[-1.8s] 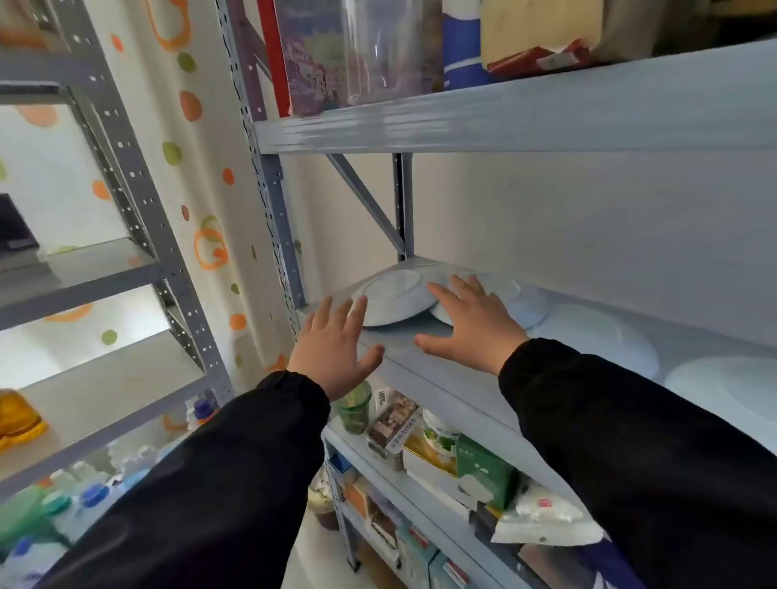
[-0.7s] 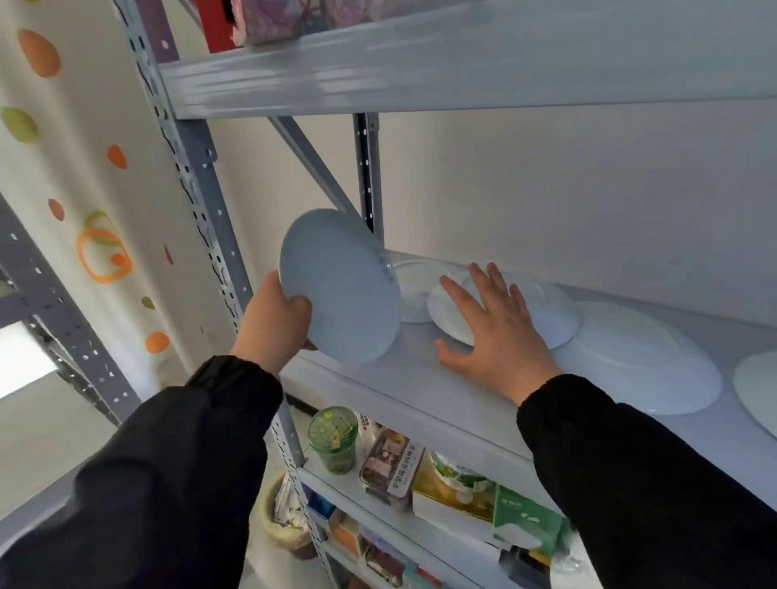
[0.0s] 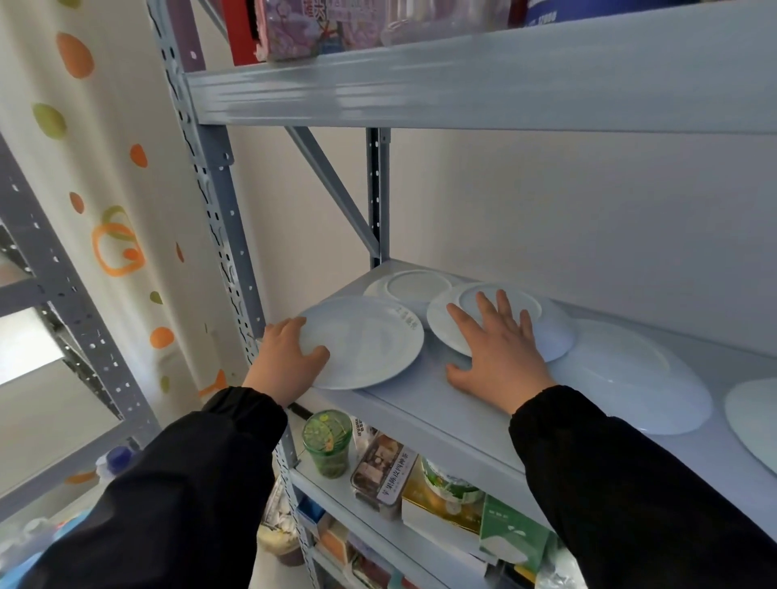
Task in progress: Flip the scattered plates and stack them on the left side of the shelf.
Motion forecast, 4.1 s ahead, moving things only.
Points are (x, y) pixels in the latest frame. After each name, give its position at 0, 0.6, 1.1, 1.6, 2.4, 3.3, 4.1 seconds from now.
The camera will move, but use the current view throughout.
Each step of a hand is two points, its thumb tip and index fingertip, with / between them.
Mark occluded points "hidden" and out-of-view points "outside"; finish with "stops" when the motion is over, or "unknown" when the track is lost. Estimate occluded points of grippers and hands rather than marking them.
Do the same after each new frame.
white plate: (357, 341) (325, 368) stops
white plate: (501, 319) (503, 317) (467, 249) (377, 323) (385, 309) stops
white plate: (410, 289) (410, 289) (410, 289) (411, 287) (412, 283) (472, 308) (502, 289)
left hand: (323, 344)/(302, 315) (334, 340)/(317, 313) (317, 332)/(296, 305) (299, 340)/(273, 311) (307, 356)/(279, 312) (328, 341)/(301, 301) (313, 338)/(294, 301)
right hand: (448, 362)/(453, 299) (514, 344)/(483, 302) (521, 264)/(506, 227) (439, 320)/(429, 296) (446, 311)/(437, 274) (493, 290)/(525, 283) (518, 263)/(536, 267)

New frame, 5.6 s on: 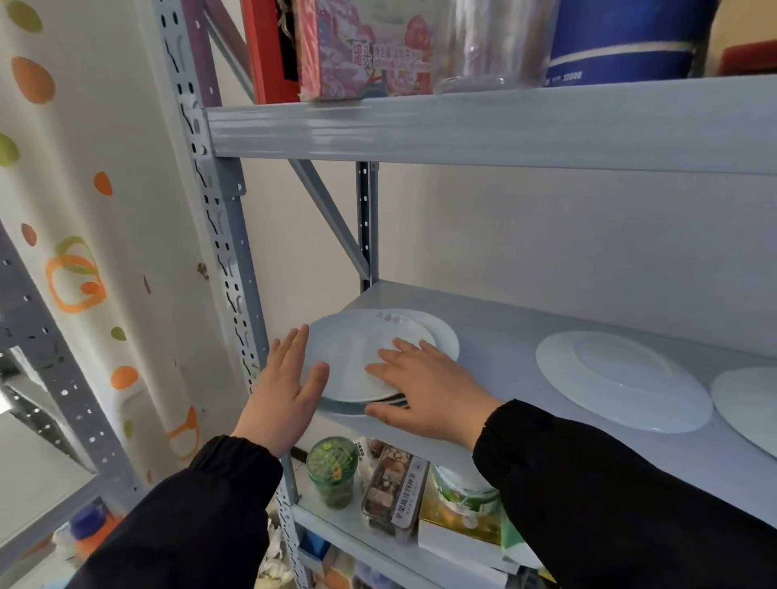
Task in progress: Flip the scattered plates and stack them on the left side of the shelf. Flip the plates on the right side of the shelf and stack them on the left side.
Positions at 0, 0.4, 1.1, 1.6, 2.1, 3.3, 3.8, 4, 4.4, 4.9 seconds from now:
white plate: (362, 352) (410, 329) (410, 329) (410, 329) (410, 329) (410, 329) (410, 329) (410, 329) hidden hidden
white plate: (622, 378) (622, 378) (632, 387) (655, 452) (609, 319) (424, 322) stops
white plate: (750, 406) (750, 406) (750, 406) (750, 406) (750, 406) (750, 406) (750, 406) (750, 406) outside outside
left hand: (326, 360)/(304, 322) (357, 343)/(340, 312) (411, 335)/(389, 297) (498, 388)/(477, 342) (429, 354)/(418, 316) (374, 316)/(374, 287) (584, 352)/(573, 317) (706, 390)/(687, 344) outside outside
right hand: (370, 402)/(368, 358) (469, 374)/(465, 335) (590, 448)/(600, 375) (626, 521)/(612, 450) (656, 297)/(628, 273) (517, 310)/(532, 271) (716, 388)/(732, 322) outside outside outside

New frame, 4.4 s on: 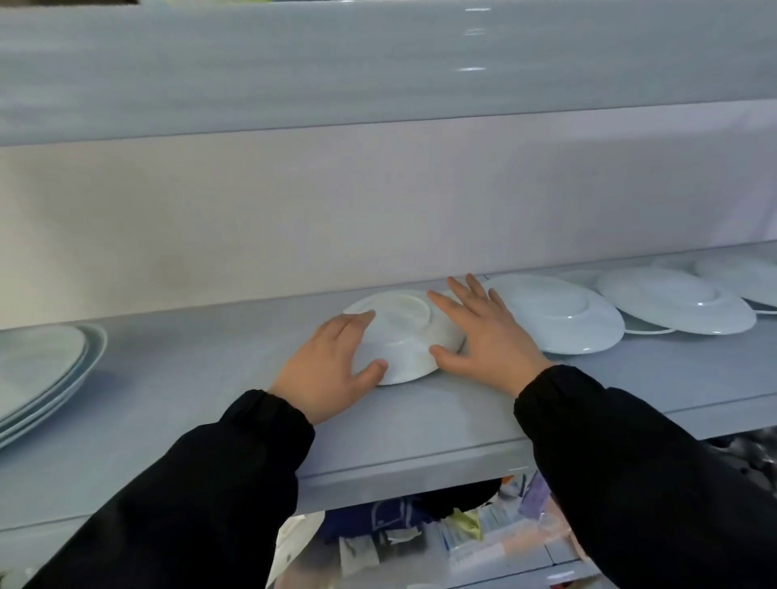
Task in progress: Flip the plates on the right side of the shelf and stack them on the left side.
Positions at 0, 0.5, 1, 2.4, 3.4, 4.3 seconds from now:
white plate: (398, 334) (378, 328) (248, 294) (355, 340) stops
white plate: (554, 313) (554, 313) (554, 313) (554, 313) (537, 310) (367, 258)
left hand: (384, 358)/(371, 305) (400, 364)/(379, 322) (205, 317)/(204, 309) (289, 347)/(292, 337) (557, 357)/(551, 315) (322, 267)/(328, 249)
right hand: (436, 346)/(431, 289) (434, 343)/(427, 287) (411, 339)/(412, 283) (453, 353)/(449, 309) (590, 327)/(576, 292) (462, 325)/(461, 314)

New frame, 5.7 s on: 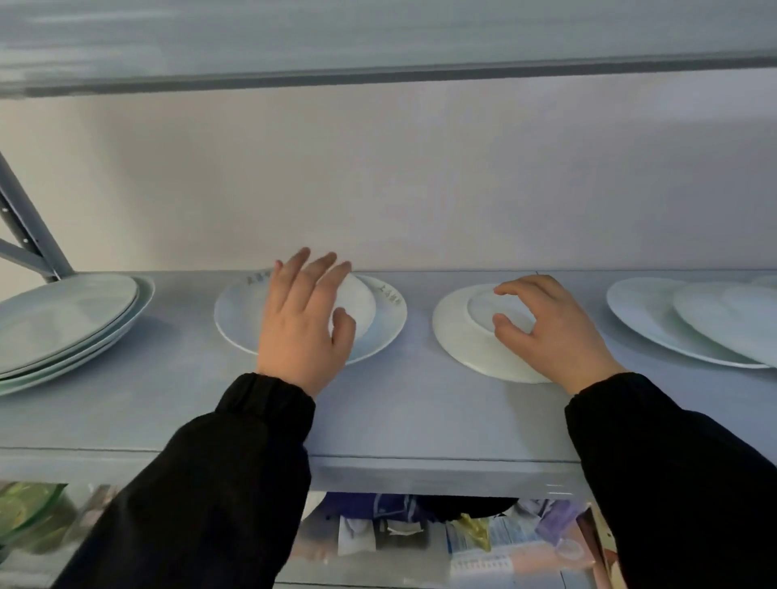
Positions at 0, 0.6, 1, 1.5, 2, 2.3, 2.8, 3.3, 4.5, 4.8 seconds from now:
white plate: (498, 330) (510, 331) (504, 331) (494, 392) (471, 404) (464, 322) (423, 265) (378, 299) (361, 296) (361, 296)
left hand: (332, 306)/(340, 265) (520, 368)/(508, 313) (478, 358)/(474, 319) (412, 392)/(422, 364) (336, 416)/(357, 386) (277, 423)/(301, 390) (220, 414)/(240, 379) (226, 413)/(240, 379) (288, 429)/(297, 391) (365, 436)/(366, 398)
right hand: (498, 318)/(496, 294) (544, 312)/(535, 287) (500, 361)/(496, 315) (478, 476)/(479, 370) (478, 484)/(452, 382) (493, 347)/(474, 303) (457, 288)/(459, 288) (399, 316)/(403, 295) (459, 352)/(472, 314) (521, 353)/(532, 316)

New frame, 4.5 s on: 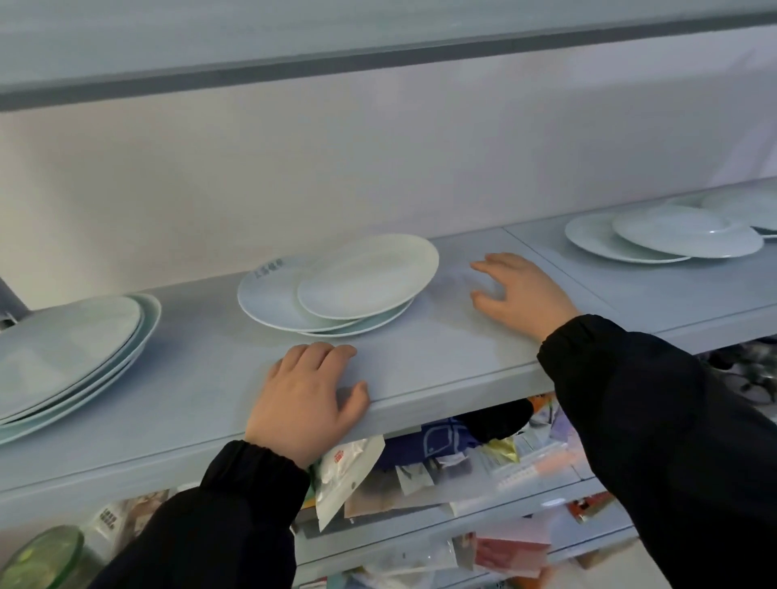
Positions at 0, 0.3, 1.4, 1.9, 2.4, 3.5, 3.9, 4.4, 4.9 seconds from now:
white plate: (687, 231) (687, 231) (687, 231) (688, 229) (659, 176) (535, 262) stops
left hand: (357, 384)/(347, 355) (424, 372)/(411, 346) (682, 270)/(662, 242) (706, 256)/(696, 229) (629, 200)/(640, 180) (505, 254)/(489, 237) (503, 253)/(492, 234) (512, 247)/(497, 231) (509, 239)/(493, 226)
right hand: (474, 294)/(474, 263) (522, 284)/(521, 255) (712, 225)/(700, 203) (739, 213)/(726, 197) (737, 218)/(730, 188) (659, 255)/(640, 240) (655, 258)/(639, 243) (656, 257)/(644, 242) (637, 264)/(628, 241)

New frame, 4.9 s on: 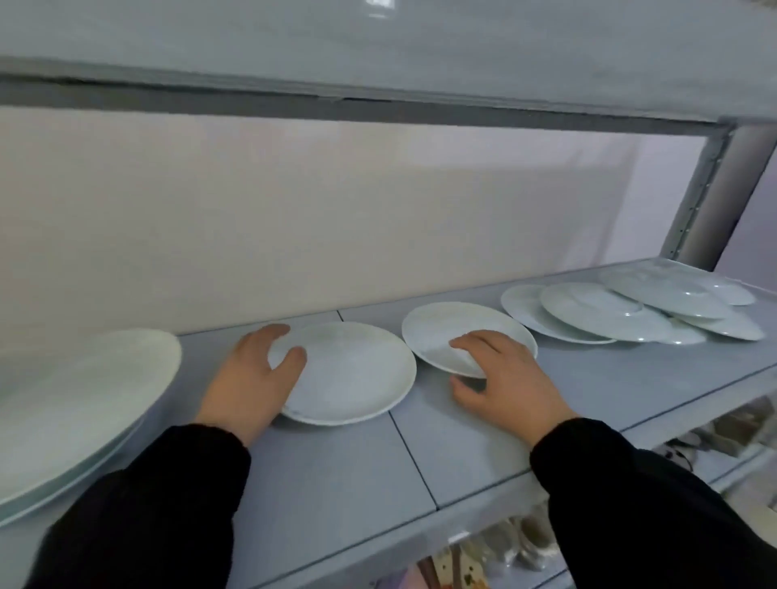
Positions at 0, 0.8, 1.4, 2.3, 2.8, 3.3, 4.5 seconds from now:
white plate: (467, 339) (436, 313) (371, 353) (379, 350) stops
white plate: (605, 311) (605, 311) (605, 311) (605, 311) (605, 311) (605, 311) (589, 307)
left hand: (299, 347)/(290, 325) (269, 334)/(262, 320) (266, 343)/(268, 337) (339, 372)/(343, 339) (522, 367)/(520, 337) (598, 340)/(589, 308) (560, 333)/(580, 295)
right hand: (456, 381)/(455, 346) (443, 348)/(433, 332) (408, 399)/(388, 391) (447, 367)/(443, 327) (552, 334)/(547, 300) (635, 302)/(630, 279) (657, 296)/(639, 275)

